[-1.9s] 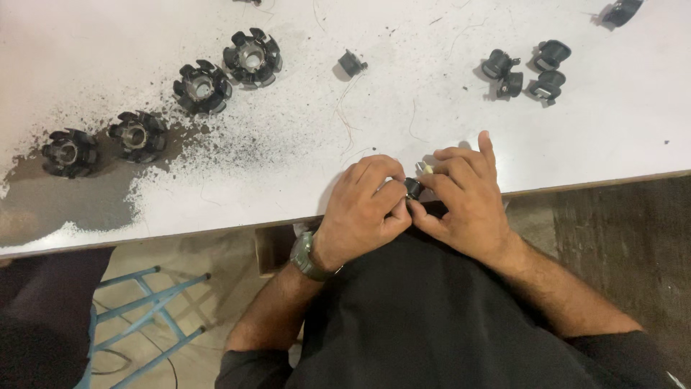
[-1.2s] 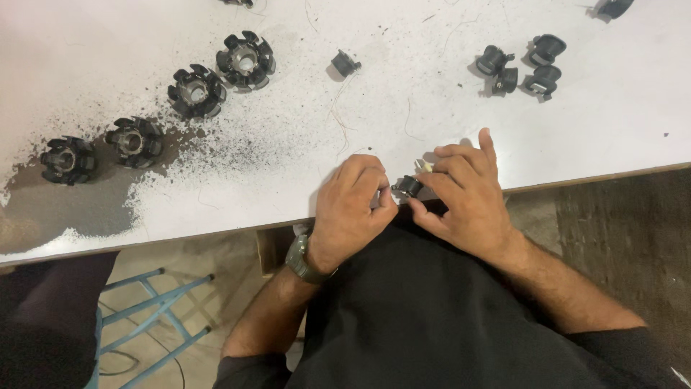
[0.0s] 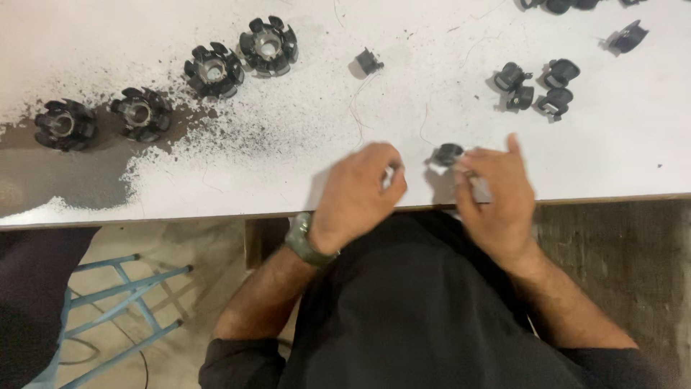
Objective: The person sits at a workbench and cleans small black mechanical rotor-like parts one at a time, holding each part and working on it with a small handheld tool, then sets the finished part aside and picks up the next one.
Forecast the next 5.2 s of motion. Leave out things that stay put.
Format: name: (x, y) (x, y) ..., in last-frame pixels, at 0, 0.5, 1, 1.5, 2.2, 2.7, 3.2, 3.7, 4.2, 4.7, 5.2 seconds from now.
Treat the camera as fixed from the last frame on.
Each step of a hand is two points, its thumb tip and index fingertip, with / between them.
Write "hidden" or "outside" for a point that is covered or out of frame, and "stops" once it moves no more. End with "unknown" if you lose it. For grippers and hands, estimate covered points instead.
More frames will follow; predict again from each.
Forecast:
small blade tool with cream handle: (466, 168) (479, 156) (447, 157) (462, 174) (442, 212) (441, 213) (429, 204) (459, 170) (441, 164) stops
small black bobbin: (447, 156) (499, 108) stops
small black bobbin: (368, 62) (392, 96) (435, 184) (428, 178) (427, 178) (426, 180) (422, 179) (428, 172) (430, 177) stops
left hand: (402, 172)/(396, 172) (390, 106)/(395, 90) (419, 195)/(445, 156) (409, 195)/(409, 185) (410, 197)/(413, 194) (407, 192)/(407, 186) (408, 198)/(409, 191) (397, 187)/(420, 158) (401, 186)/(405, 177) (399, 187)/(402, 179) (407, 177)/(406, 169)
right hand: (466, 177)/(468, 164) (477, 175)/(471, 167) (434, 196)/(438, 169) (441, 198)/(448, 184) (431, 207)/(434, 198) (430, 208)/(434, 200) (429, 202)/(428, 202) (449, 188)/(444, 175) (422, 200)/(431, 175) stops

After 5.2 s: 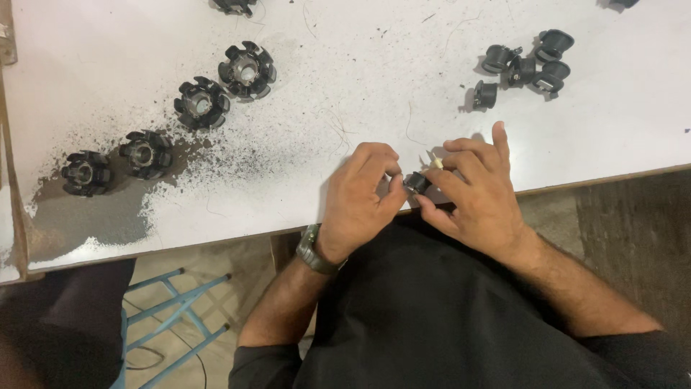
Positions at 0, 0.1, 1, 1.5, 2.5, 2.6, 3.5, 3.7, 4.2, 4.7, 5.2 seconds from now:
small blade tool with cream handle: (435, 161) (437, 160) hidden hidden (467, 162) (498, 146) (425, 196) (425, 198) (422, 192) (425, 196) (427, 187)
small black bobbin: (417, 183) (418, 181) (425, 179) (489, 81) hidden hidden hidden hidden hidden hidden hidden
small black bobbin: (553, 45) (553, 45) (553, 45) (563, 34) hidden hidden hidden hidden hidden hidden hidden
black rotor with metal hub: (246, 71) (246, 71) (246, 71) (246, 71) (297, 93) (327, 117) (391, 188) (389, 187) (391, 187) (394, 185) (387, 190)
left hand: (399, 178)/(396, 171) (393, 186)/(390, 176) (410, 197)/(404, 191) (324, 170)/(321, 173) (341, 116)/(291, 62) (357, 139)/(316, 89) (392, 195)/(389, 179) (391, 192)/(389, 178) (399, 192)/(391, 185) (396, 188)/(391, 185) (385, 181)/(383, 166)
right hand: (421, 200)/(427, 175) (423, 199)/(428, 175) (432, 199)/(431, 194) (503, 102)/(505, 94) (463, 168)/(464, 161) (492, 153)/(506, 147) (419, 198)/(420, 186) (416, 197)/(415, 183) (414, 192)/(413, 181) (417, 194)/(413, 182) (416, 183)/(418, 175)

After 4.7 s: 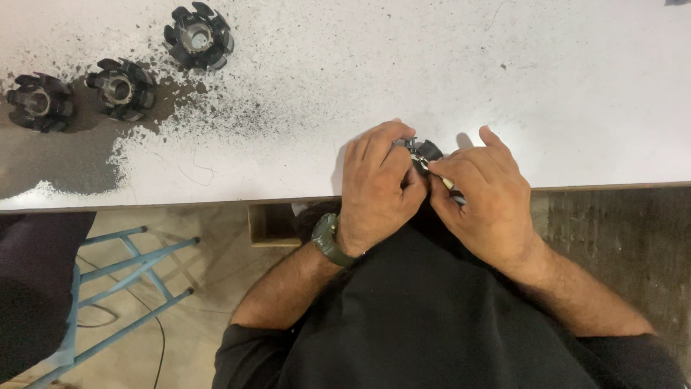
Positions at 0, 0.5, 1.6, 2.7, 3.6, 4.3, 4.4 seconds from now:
small blade tool with cream handle: (444, 180) (448, 171) (440, 178) (555, 124) (473, 163) (452, 155) (451, 154)
black rotor with metal hub: (413, 164) (409, 170) (411, 173) (568, 91) (573, 93) stops
black rotor with metal hub: (199, 37) (199, 37) (199, 37) (247, 57) (436, 162) (417, 151) (417, 150)
left hand: (411, 168)/(407, 164) (403, 159)/(406, 143) (396, 169)/(397, 152) (277, 108)/(179, 20) (430, 167)/(432, 144) (416, 157)/(411, 137) (415, 154)/(411, 134)
right hand: (434, 178)/(435, 164) (436, 166)/(442, 157) (428, 173)/(431, 164) (556, 129)/(567, 126) (461, 166)/(472, 151) (437, 158)/(443, 140) (439, 155)/(446, 137)

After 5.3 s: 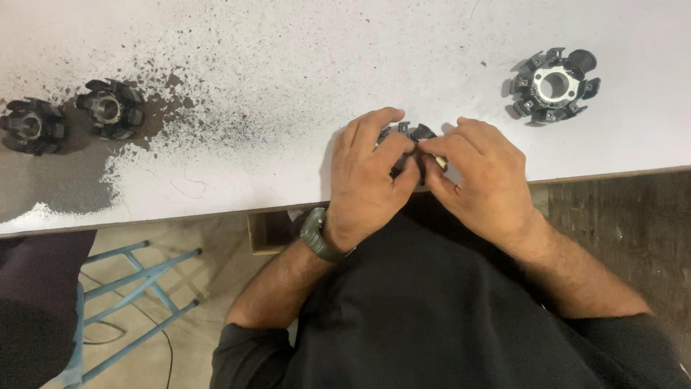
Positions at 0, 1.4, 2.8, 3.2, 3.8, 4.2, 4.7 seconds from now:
left hand: (411, 160)/(410, 148) (410, 163)/(403, 153) (409, 158)/(404, 150) (410, 157)/(403, 152) (394, 151)/(396, 141) (400, 146)/(401, 133) (398, 154)/(399, 139)

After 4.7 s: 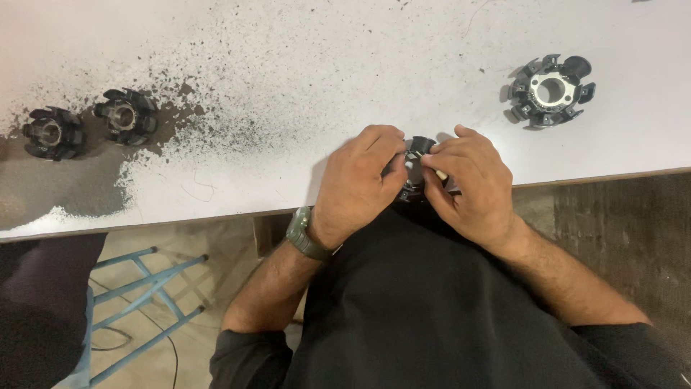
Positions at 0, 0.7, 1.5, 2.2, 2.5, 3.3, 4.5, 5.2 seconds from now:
small blade tool with cream handle: (437, 172) (497, 126) (565, 73) (424, 167) (426, 172) (424, 169) (425, 164) (430, 156)
black rotor with metal hub: (411, 170) (414, 168) (535, 93) (545, 87) stops
black rotor with metal hub: (126, 116) (126, 116) (232, 107) (395, 164) (390, 164) (395, 162) (398, 161) (392, 164)
left hand: (400, 159)/(401, 144) (406, 172)/(406, 159) (295, 115)/(205, 53) (395, 172)/(389, 150) (390, 168)/(386, 154) (396, 163)/(390, 156) (394, 158)/(389, 153) (382, 152)/(379, 141)
right hand: (425, 168)/(427, 158) (430, 168)/(427, 159) (559, 87)/(574, 73) (425, 175)/(429, 161) (418, 169)/(417, 157) (416, 167)/(416, 157) (420, 167)/(418, 157) (420, 156)/(422, 146)

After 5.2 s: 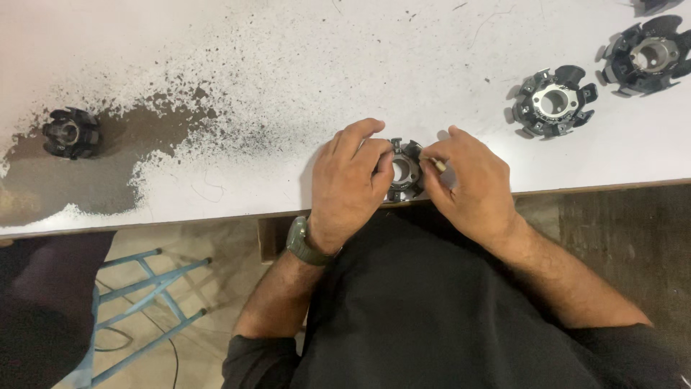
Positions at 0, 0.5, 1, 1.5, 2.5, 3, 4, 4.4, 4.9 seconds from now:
small blade tool with cream handle: (436, 163) (433, 159) (430, 174) (418, 162) (538, 103) (533, 146) (424, 177) stops
black rotor with metal hub: (398, 171) (406, 171) (407, 174) (410, 173) (511, 119) (504, 123) stops
black rotor with metal hub: (70, 133) (70, 133) (70, 133) (70, 133) (206, 126) (395, 174) (388, 167) stops
left hand: (388, 159)/(386, 148) (398, 164)/(398, 153) (390, 165)/(390, 153) (399, 173)/(400, 160) (246, 144)/(177, 76) (409, 211)/(435, 127) (392, 172)/(389, 156) (390, 175)/(386, 164) (392, 167)/(387, 163)
right hand: (426, 163)/(429, 153) (422, 161)/(425, 149) (422, 177)/(421, 165) (424, 170)/(421, 166) (538, 117)/(551, 107) (526, 146)/(537, 136) (417, 179)/(416, 165) (414, 175)/(410, 160) (413, 175)/(412, 161)

